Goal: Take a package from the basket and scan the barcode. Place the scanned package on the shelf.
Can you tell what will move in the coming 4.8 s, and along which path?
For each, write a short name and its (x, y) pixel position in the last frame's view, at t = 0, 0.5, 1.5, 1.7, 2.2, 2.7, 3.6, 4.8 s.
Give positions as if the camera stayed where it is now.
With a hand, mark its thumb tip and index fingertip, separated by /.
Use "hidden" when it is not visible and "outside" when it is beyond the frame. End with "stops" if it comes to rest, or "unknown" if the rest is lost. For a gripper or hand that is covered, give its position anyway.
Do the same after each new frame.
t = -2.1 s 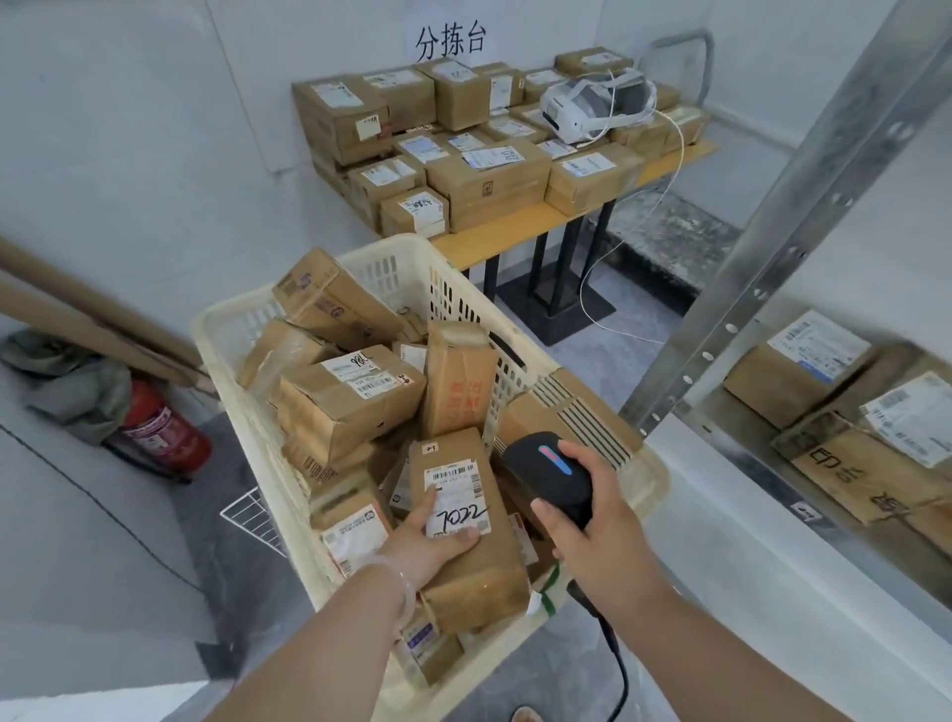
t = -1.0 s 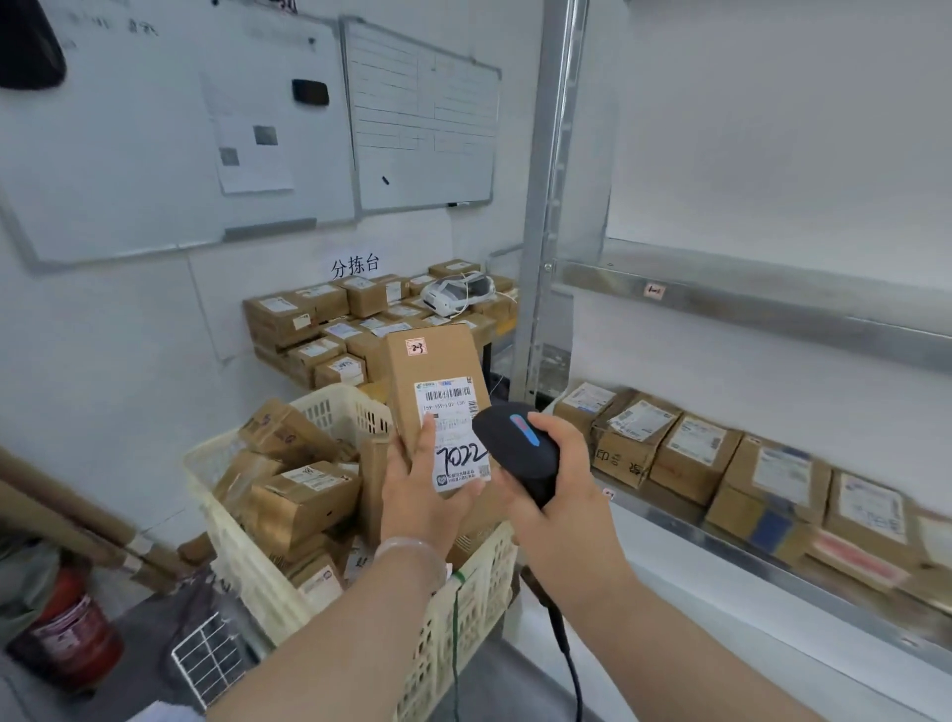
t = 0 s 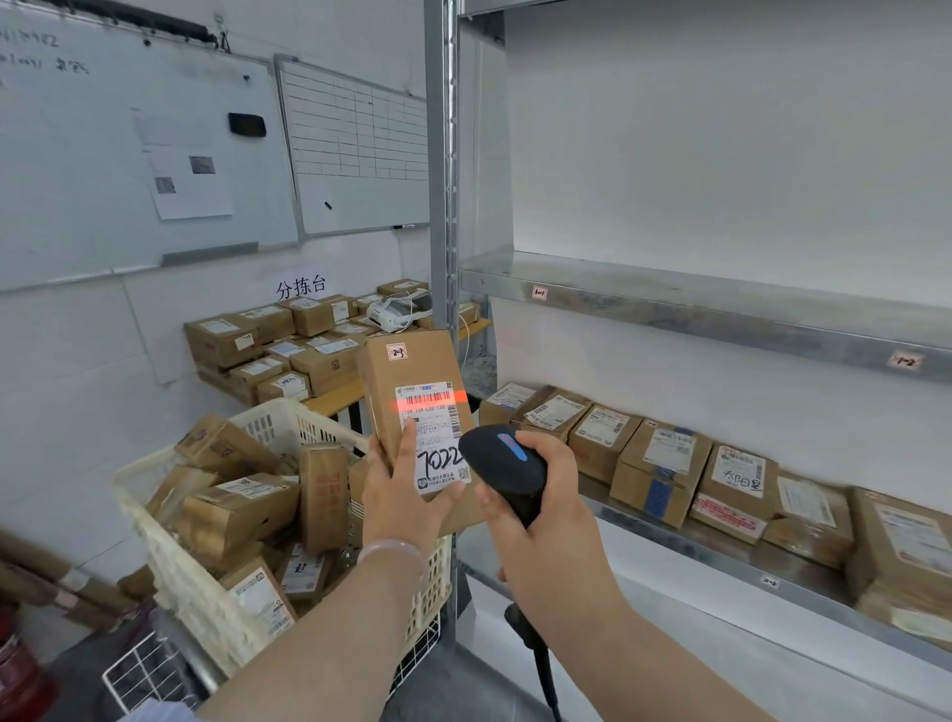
black handheld barcode scanner: (506, 466) (514, 459) (615, 360) (574, 329) (549, 311) (537, 322) (457, 421) (282, 434)
cardboard box marked 7022: (421, 424) (429, 420) (527, 304) (511, 284) (513, 254) (514, 245) stops
left hand: (452, 482)/(404, 418) (460, 478)/(414, 415) (541, 314)/(504, 263) (525, 275)/(502, 238) (520, 225)/(516, 213) (515, 247)/(527, 226) (398, 438)/(381, 401) (239, 498)/(222, 477)
right hand: (478, 491)/(510, 442) (487, 485)/(519, 436) (589, 385)/(627, 337) (550, 353)/(585, 307) (529, 336)/(555, 293) (520, 343)/(543, 305) (443, 441)/(460, 402) (273, 449)/(285, 419)

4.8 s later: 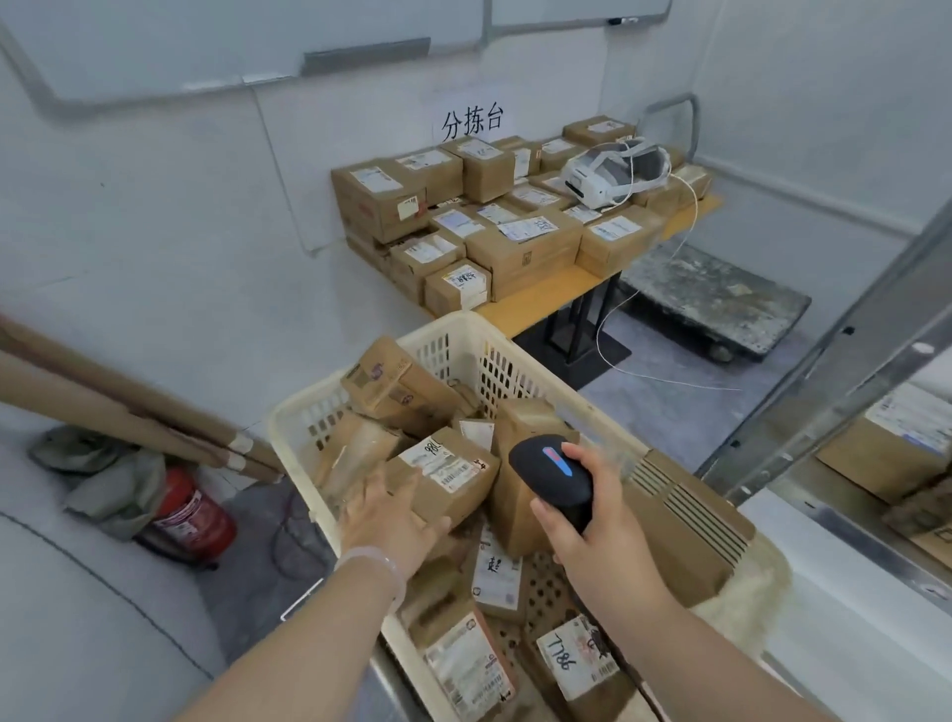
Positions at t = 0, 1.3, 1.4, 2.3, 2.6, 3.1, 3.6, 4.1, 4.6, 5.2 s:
black handheld barcode scanner: (553, 478) outside outside hidden hidden hidden hidden hidden hidden hidden
cardboard box with two labels, marked 786: (439, 479) (658, 511) (724, 540) (934, 548) hidden hidden hidden hidden hidden hidden
left hand: (446, 511)/(416, 460) (568, 579)/(594, 463) (613, 605)/(641, 478) (725, 620)/(792, 456) outside unknown
right hand: (534, 500)/(562, 450) outside outside unknown

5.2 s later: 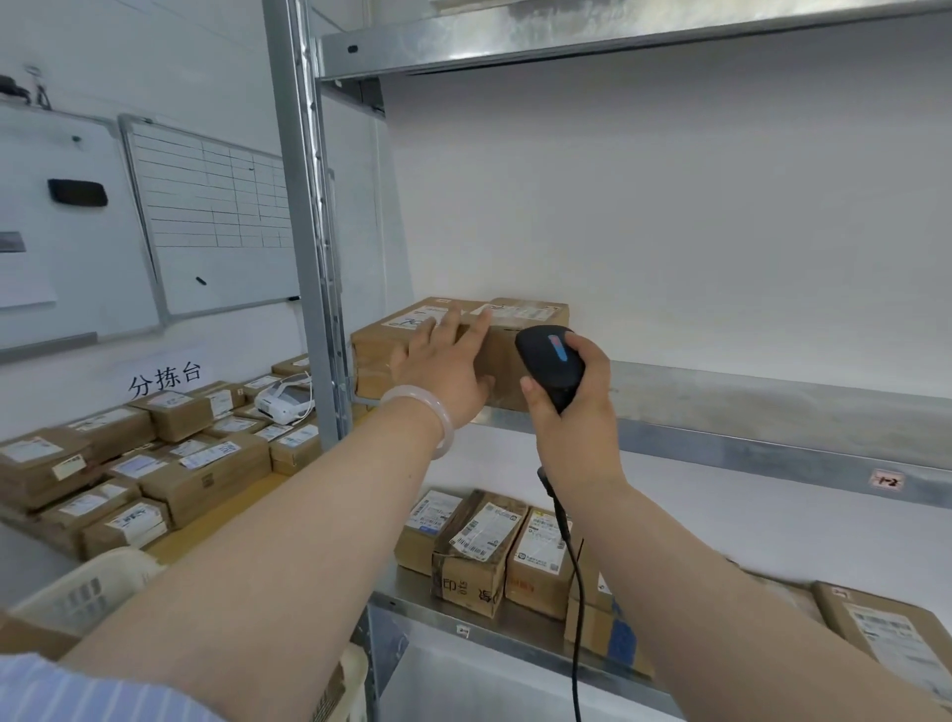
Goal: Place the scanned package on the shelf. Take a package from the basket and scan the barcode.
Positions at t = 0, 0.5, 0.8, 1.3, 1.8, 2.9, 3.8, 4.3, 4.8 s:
black handheld barcode scanner: (552, 363) (383, 549) (263, 641) (150, 627) (153, 621) (162, 631) (293, 668) (319, 654) (313, 657)
cardboard box with two labels, marked 786: (510, 342) (500, 361) stops
long taped cardboard box with red print: outside outside outside outside (162, 680) outside (165, 720) (203, 710) outside
left hand: (487, 372)/(484, 304) (341, 575)/(315, 502) (208, 716)/(178, 636) (112, 716)/(88, 659) (139, 694)/(122, 643) (32, 697)/(18, 653) (7, 702)/(45, 696) outside/(85, 651) (93, 665)/(91, 668)
right hand: (526, 378)/(560, 336) (362, 579)/(387, 521) (241, 678)/(261, 609) (133, 662)/(148, 600) (140, 647)/(157, 596) (139, 650)/(174, 600) (275, 643)/(303, 601) (303, 630)/(326, 592) (295, 651)/(316, 598)

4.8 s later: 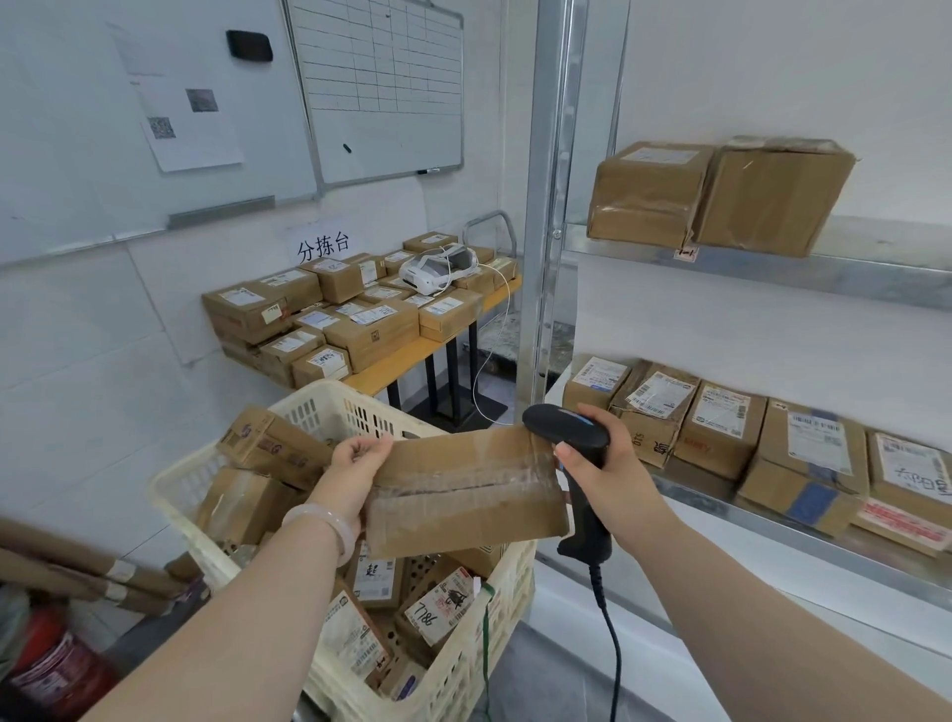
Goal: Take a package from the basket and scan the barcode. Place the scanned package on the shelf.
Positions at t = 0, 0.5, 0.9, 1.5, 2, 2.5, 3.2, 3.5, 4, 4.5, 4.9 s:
black handheld barcode scanner: (574, 450) (579, 448) (572, 458) (580, 451) (544, 437) (503, 411) (514, 405) (517, 406) (641, 373) (928, 320) outside
long taped cardboard box with red print: (467, 491) (468, 497) (467, 499) (476, 482) (463, 458) (457, 412) (457, 397) (459, 399) (565, 364) (789, 300) (861, 269)
left hand: (391, 434)/(382, 438) (411, 476)/(403, 455) (425, 481)/(397, 421) (426, 508)/(419, 420) (424, 481)/(414, 401) (427, 452)/(404, 372) (423, 439)/(397, 360) (425, 440)/(400, 361) (509, 389)/(486, 306) (778, 279)/(695, 189) outside/(867, 117)
right hand: (556, 444)/(575, 405) (564, 438)/(579, 405) (555, 457)/(568, 419) (563, 452)/(582, 411) (530, 462)/(538, 406) (485, 432)/(503, 380) (491, 419)/(512, 372) (496, 419)/(520, 370) (605, 396)/(655, 343) (853, 336)/outside outside

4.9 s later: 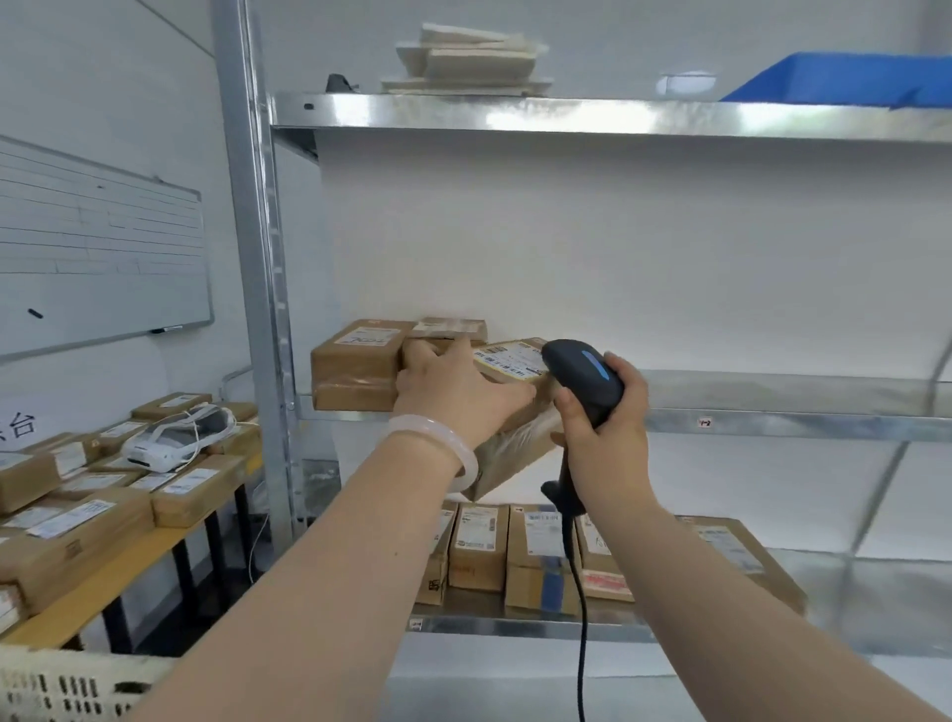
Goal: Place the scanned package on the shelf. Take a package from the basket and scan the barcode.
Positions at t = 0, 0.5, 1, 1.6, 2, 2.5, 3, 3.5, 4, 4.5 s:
black handheld barcode scanner: (585, 384) (615, 332) (590, 335) (589, 355) (568, 396) (356, 580) (206, 621) (268, 657) (270, 651) (370, 649)
long taped cardboard box with red print: (513, 409) (543, 375) (539, 371) (531, 347) (518, 358) stops
striped cardboard box: outside outside outside outside outside outside outside (227, 719) (198, 716) outside
left hand: (529, 380)/(464, 332) (580, 319)/(513, 298) (570, 387)/(518, 323) (545, 352)/(497, 299) (523, 403)/(487, 343) (301, 642)/(238, 591) outside/(108, 679) (229, 711)/(202, 657) outside/(153, 667) (249, 708)/(172, 707)
right hand: (559, 391)/(600, 353) (592, 336)/(633, 300) (574, 338)/(602, 307) (575, 355)/(598, 328) (547, 415)/(578, 371) (342, 614)/(356, 551) (190, 661)/(205, 593) (251, 677)/(275, 628) (255, 671)/(280, 623) (355, 669)/(377, 603)

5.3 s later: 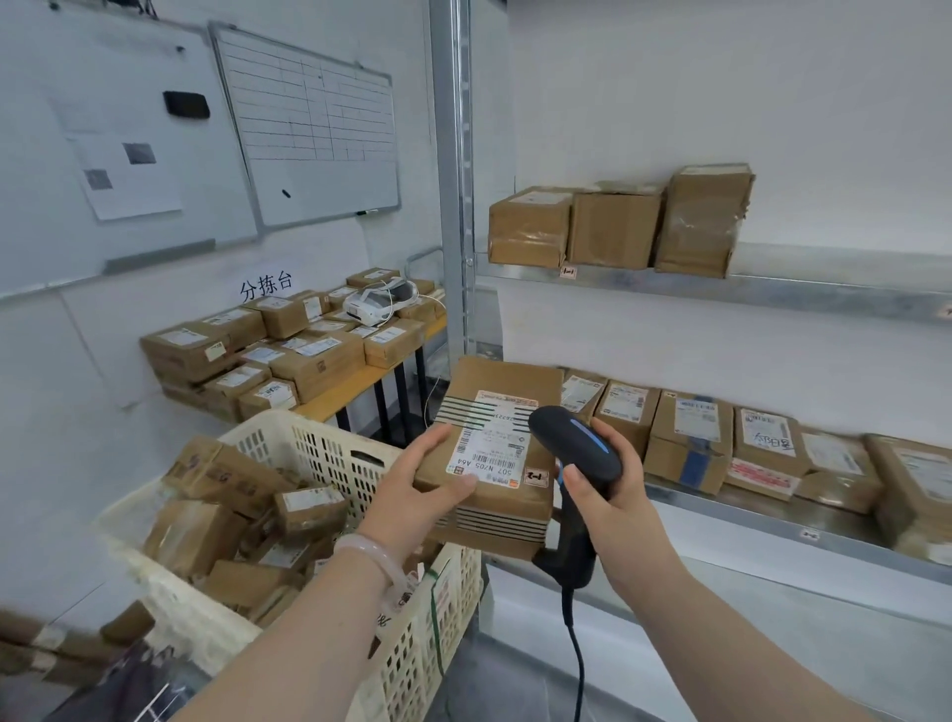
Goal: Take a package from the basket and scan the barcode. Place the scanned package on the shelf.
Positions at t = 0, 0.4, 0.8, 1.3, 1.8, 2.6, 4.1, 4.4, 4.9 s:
black handheld barcode scanner: (577, 454) (577, 461) (549, 467) (533, 452) (501, 438) (513, 443) outside outside (947, 219)
striped cardboard box: (495, 454) (498, 448) (499, 438) (471, 412) (431, 410) (437, 411) (875, 244) (866, 226) (848, 220)
left hand: (472, 477)/(455, 425) (473, 485)/(464, 418) (478, 472)/(457, 399) (437, 453)/(436, 374) (400, 442)/(412, 362) (410, 438)/(425, 361) (871, 238)/(823, 188) (857, 209)/(799, 165) (806, 253)/(808, 174)
right hand: (561, 465)/(591, 422) (561, 479)/(588, 432) (531, 498)/(557, 440) (516, 489)/(535, 418) (485, 471)/(500, 406) (496, 471)/(515, 409) outside outside (919, 231)/outside

